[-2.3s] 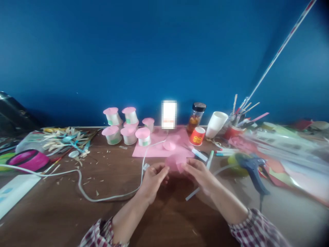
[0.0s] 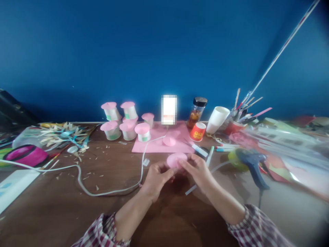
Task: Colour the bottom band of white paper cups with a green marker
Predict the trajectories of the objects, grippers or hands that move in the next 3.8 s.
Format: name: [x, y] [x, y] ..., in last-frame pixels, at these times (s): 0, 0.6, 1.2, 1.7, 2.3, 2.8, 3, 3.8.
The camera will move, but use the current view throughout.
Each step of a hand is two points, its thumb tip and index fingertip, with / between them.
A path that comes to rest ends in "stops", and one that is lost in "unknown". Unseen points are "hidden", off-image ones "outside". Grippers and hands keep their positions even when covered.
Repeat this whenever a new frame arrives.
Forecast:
pink paper cone: [177, 161] [172, 159] [171, 160] [172, 159] [171, 160] [172, 161] [172, 159] [177, 141]
left hand: [178, 167]/[177, 170] [175, 165]/[175, 167] [174, 164]/[175, 164] [177, 166]/[177, 167] [172, 163]/[176, 162] [168, 159]/[174, 161] [176, 165]/[176, 164] [181, 172]/[179, 172]
right hand: [179, 160]/[182, 163] [179, 162]/[177, 159] [175, 166]/[176, 161] [178, 164]/[179, 159] [175, 168]/[177, 159] [176, 166]/[178, 157] [177, 164]/[180, 156] [183, 146]/[184, 140]

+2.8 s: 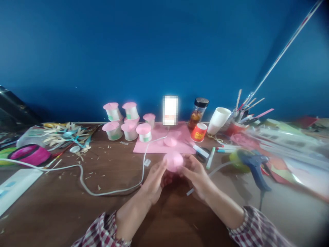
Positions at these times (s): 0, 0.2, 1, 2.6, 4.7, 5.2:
pink paper cone: [173, 161] [173, 159] [179, 142] [175, 135] stops
white paper cup: hidden hidden hidden [218, 116] [167, 159] [172, 161]
left hand: [169, 160]/[175, 162] [177, 166]/[177, 165] [182, 172]/[180, 173] [185, 183]/[186, 184] [171, 165]/[166, 155] [175, 168]/[170, 158]
right hand: [177, 167]/[180, 157] [178, 165]/[181, 157] [184, 147]/[185, 140] [220, 116]/[218, 112] [193, 185]/[189, 187] unknown

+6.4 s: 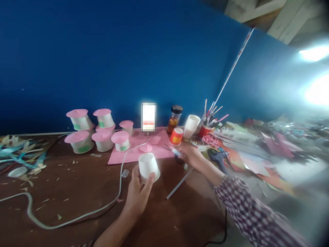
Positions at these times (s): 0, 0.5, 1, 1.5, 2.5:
white paper cup: [149, 167] [155, 178] [155, 181] stops
short white and blue glue pen: [177, 154] [173, 149] [166, 153] [168, 175] [166, 190]
small clear pen cap: [125, 174] [125, 174] [127, 174] [139, 180] [148, 189]
left hand: [153, 172]/[145, 164] [153, 190]/[148, 168] [126, 174]/[128, 171] [139, 181]/[137, 175] [152, 193]/[151, 185]
right hand: [180, 155]/[180, 155] [174, 154]/[173, 151] [168, 155]/[165, 154] [172, 179]/[168, 170] [174, 192]/[166, 189]

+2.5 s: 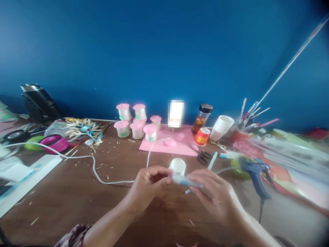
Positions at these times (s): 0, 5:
short white and blue glue pen: [187, 181] [209, 146]
left hand: [174, 179]/[173, 173] [174, 173]/[169, 160]
right hand: [195, 186]/[187, 180] [222, 152]/[220, 149]

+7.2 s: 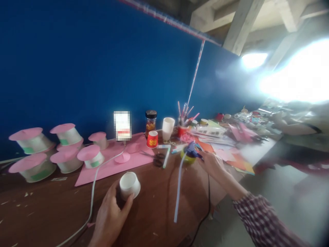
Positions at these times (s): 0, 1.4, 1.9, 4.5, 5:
white marker with green end: [167, 157] [167, 157] [167, 157] [167, 157] [162, 163]
white marker with blue ends: [178, 150] [160, 153] [140, 175] hidden hidden
left hand: [131, 193]/[121, 181] [125, 193]/[119, 179] [120, 198]/[113, 176] [124, 193]/[118, 177] [125, 192]/[112, 176]
right hand: [197, 157]/[197, 154] [155, 147]/[155, 144] [143, 157]/[145, 155] [161, 146]/[160, 142] [165, 155]/[163, 159]

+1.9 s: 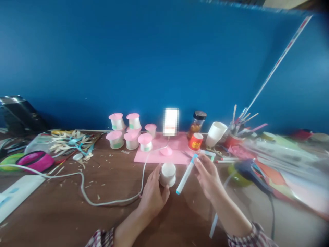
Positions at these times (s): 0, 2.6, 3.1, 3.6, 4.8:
white marker with green end: [212, 158] [212, 158] [207, 170] [207, 167] hidden
left hand: [164, 186]/[161, 164] [168, 183]/[165, 167] [169, 182]/[161, 164] [170, 182]/[159, 163] [152, 227]/[152, 233]
right hand: [195, 158]/[195, 156] [205, 151]/[204, 146] [210, 162]/[207, 166] [215, 161]/[204, 158] unknown

